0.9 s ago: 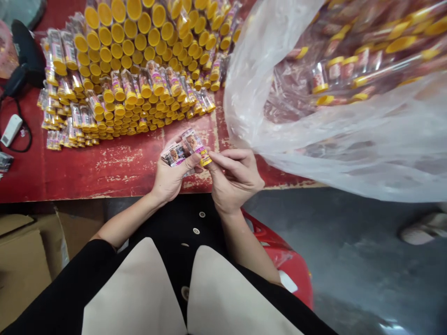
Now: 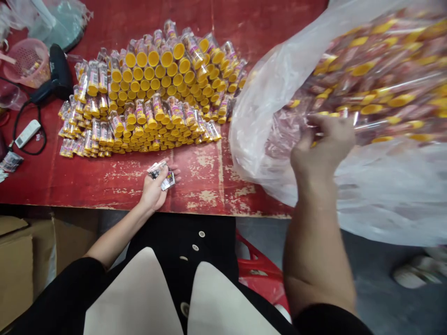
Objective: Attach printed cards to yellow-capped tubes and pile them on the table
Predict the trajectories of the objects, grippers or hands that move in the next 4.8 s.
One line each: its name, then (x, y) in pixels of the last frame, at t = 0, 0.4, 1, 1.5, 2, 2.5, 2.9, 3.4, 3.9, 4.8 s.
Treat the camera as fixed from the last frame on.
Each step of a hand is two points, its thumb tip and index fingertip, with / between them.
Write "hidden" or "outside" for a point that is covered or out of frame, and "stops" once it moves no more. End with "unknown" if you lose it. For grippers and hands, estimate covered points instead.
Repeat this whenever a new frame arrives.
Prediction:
bunch of printed cards: (162, 175) (192, 178) (167, 186) (158, 181) (160, 181) (162, 181) (162, 179) (194, 179) (213, 183) (211, 187)
yellow-capped clear tube: hidden (321, 134) hidden hidden hidden hidden hidden (227, 182) (255, 200) (257, 203)
left hand: (171, 165)/(169, 160) (211, 170)/(203, 170) (179, 176)/(175, 177) (167, 171)/(166, 171) (171, 170)/(169, 171) (172, 170)/(169, 171) (171, 168)/(168, 169) (205, 163)/(196, 168) (221, 162)/(220, 171) (219, 166)/(218, 177)
right hand: (294, 130)/(291, 127) (303, 146)/(313, 148) (163, 124)/(157, 113) (163, 120)/(160, 118) (162, 119)/(158, 121) (164, 120)/(156, 116) (167, 125)/(165, 120) (214, 171)/(211, 178) (261, 198)/(257, 176) (261, 212)/(274, 202)

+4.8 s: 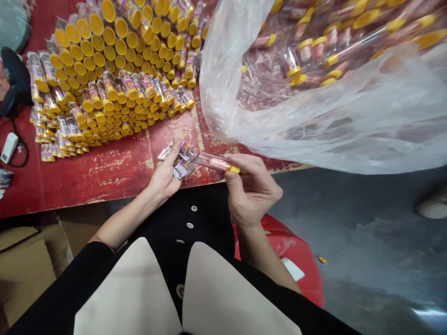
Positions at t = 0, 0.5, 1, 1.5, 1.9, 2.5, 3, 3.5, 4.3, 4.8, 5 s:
bunch of printed cards: (180, 159) (179, 162) (177, 161) (180, 166) (164, 161) (151, 157) (188, 144) (194, 146) (184, 158) (179, 158) (175, 155)
yellow-capped clear tube: (217, 164) (210, 162) (197, 162) (195, 153) (170, 138) hidden hidden hidden hidden hidden hidden
yellow-capped clear tube: hidden hidden hidden hidden hidden (294, 46) (220, 142) (229, 155) (219, 165) (210, 169) (207, 173)
left hand: (181, 136)/(184, 148) (191, 143)/(185, 150) (193, 149)/(188, 152) (204, 159)/(197, 160) (164, 143)/(171, 146) (158, 145)/(155, 147) (207, 128)/(195, 130) (204, 131)/(193, 142) (202, 149)/(196, 148) (193, 143)/(188, 147) (187, 142)/(181, 145)
right hand: (223, 172)/(230, 158) (216, 174)/(224, 160) (204, 184)/(202, 161) (205, 163)/(204, 157) (179, 143)/(176, 136) (274, 54)/(266, 62) (209, 135)/(212, 134) (229, 144)/(223, 134) (218, 174)/(224, 159) (208, 171)/(213, 162) (208, 172)/(203, 162)

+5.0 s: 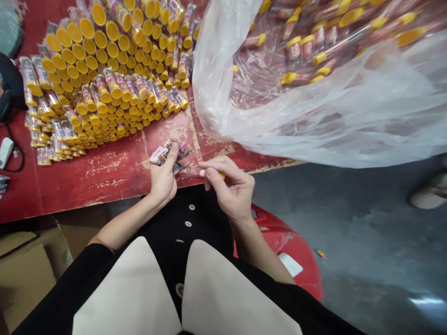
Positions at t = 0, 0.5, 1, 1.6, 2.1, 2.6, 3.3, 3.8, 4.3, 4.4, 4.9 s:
bunch of printed cards: (170, 155) (173, 158) (171, 161) (166, 161) (125, 158) (108, 166) (37, 120) (132, 146) (173, 144) (170, 144) (179, 143)
yellow-capped clear tube: (203, 172) (193, 176) (202, 160) (187, 154) (144, 137) (71, 97) (66, 99) hidden hidden hidden hidden
yellow-capped clear tube: hidden hidden hidden hidden hidden hidden (238, 59) (241, 117) (209, 151) (206, 150) (230, 150)
left hand: (181, 143)/(176, 145) (178, 141)/(178, 147) (183, 146)/(181, 150) (190, 162)/(178, 138) (130, 142)/(128, 128) (115, 155)/(111, 150) (55, 104)/(45, 93) (145, 126)/(140, 121) (198, 133)/(177, 140) (197, 131)/(175, 141) (196, 126)/(182, 140)
right hand: (203, 171)/(198, 162) (194, 173)/(189, 165) (207, 169)/(208, 154) (197, 168)/(195, 157) (150, 142)/(142, 135) (186, 98)/(178, 85) (239, 60)/(242, 53) (243, 92)/(236, 107) (193, 140)/(201, 148) (193, 138)/(196, 147) (226, 146)/(219, 135)

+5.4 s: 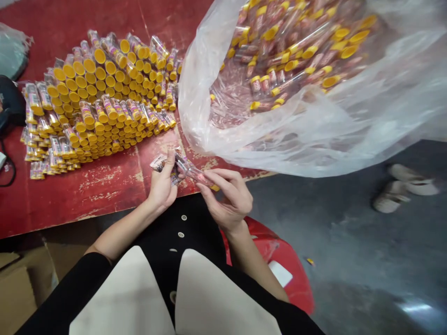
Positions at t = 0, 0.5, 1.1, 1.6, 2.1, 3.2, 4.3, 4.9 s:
bunch of printed cards: (168, 166) (166, 171) (117, 166) (105, 175) (145, 166) (150, 171) (147, 169) (153, 175)
yellow-capped clear tube: (199, 176) (188, 171) (139, 154) (92, 112) stops
yellow-capped clear tube: hidden hidden hidden hidden (222, 123) (184, 168) (175, 171) (175, 176)
left hand: (179, 149)/(175, 162) (187, 168)/(181, 157) (125, 152)/(124, 139) (110, 162)/(109, 157) (151, 152)/(149, 153) (153, 153)/(154, 161) (160, 159)/(157, 158) (166, 167)/(171, 163)
right hand: (200, 184)/(203, 172) (198, 182)/(196, 170) (145, 163)/(138, 155) (173, 109)/(165, 100) (213, 126)/(205, 127) (184, 175)/(189, 162) (187, 189)/(179, 182) (183, 190)/(184, 177)

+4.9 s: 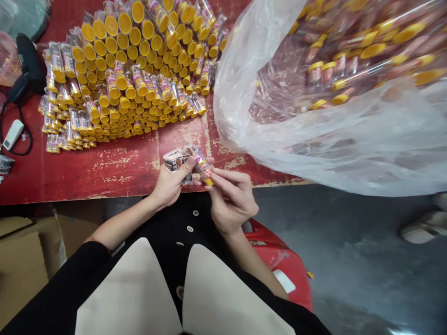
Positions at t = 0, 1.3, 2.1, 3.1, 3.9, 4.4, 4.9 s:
bunch of printed cards: (179, 162) (125, 150) (145, 157) (162, 159) (170, 162) (164, 158) (166, 159)
yellow-capped clear tube: (202, 167) (133, 72) (128, 73) stops
yellow-capped clear tube: hidden hidden hidden (210, 147) (198, 162) (202, 170) (198, 164)
left hand: (198, 155)/(200, 151) (124, 136)/(128, 127) (159, 145)/(155, 146) (170, 140)/(165, 148) (178, 143)/(176, 151) (169, 143)/(167, 145) (169, 143)/(169, 147)
right hand: (209, 183)/(217, 169) (134, 87)/(134, 84) unknown

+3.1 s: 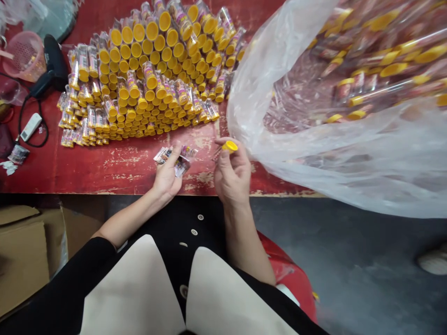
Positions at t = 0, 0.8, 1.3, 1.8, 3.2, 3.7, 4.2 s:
bunch of printed cards: (174, 159) (183, 162) (177, 158) (178, 159) hidden (176, 160) (178, 160)
yellow-capped clear tube: (225, 150) (211, 164) (215, 172) (210, 167) (195, 184) (191, 180) (195, 182)
left hand: (184, 141)/(178, 149) (193, 144)/(189, 152) (183, 144)/(180, 146) (183, 144)/(182, 148) unknown
right hand: (220, 152)/(214, 143) (210, 173)/(224, 159) (217, 171)/(213, 160) (216, 172)/(222, 160) (199, 180)/(199, 162) (194, 177)/(193, 163) (199, 178)/(196, 163)

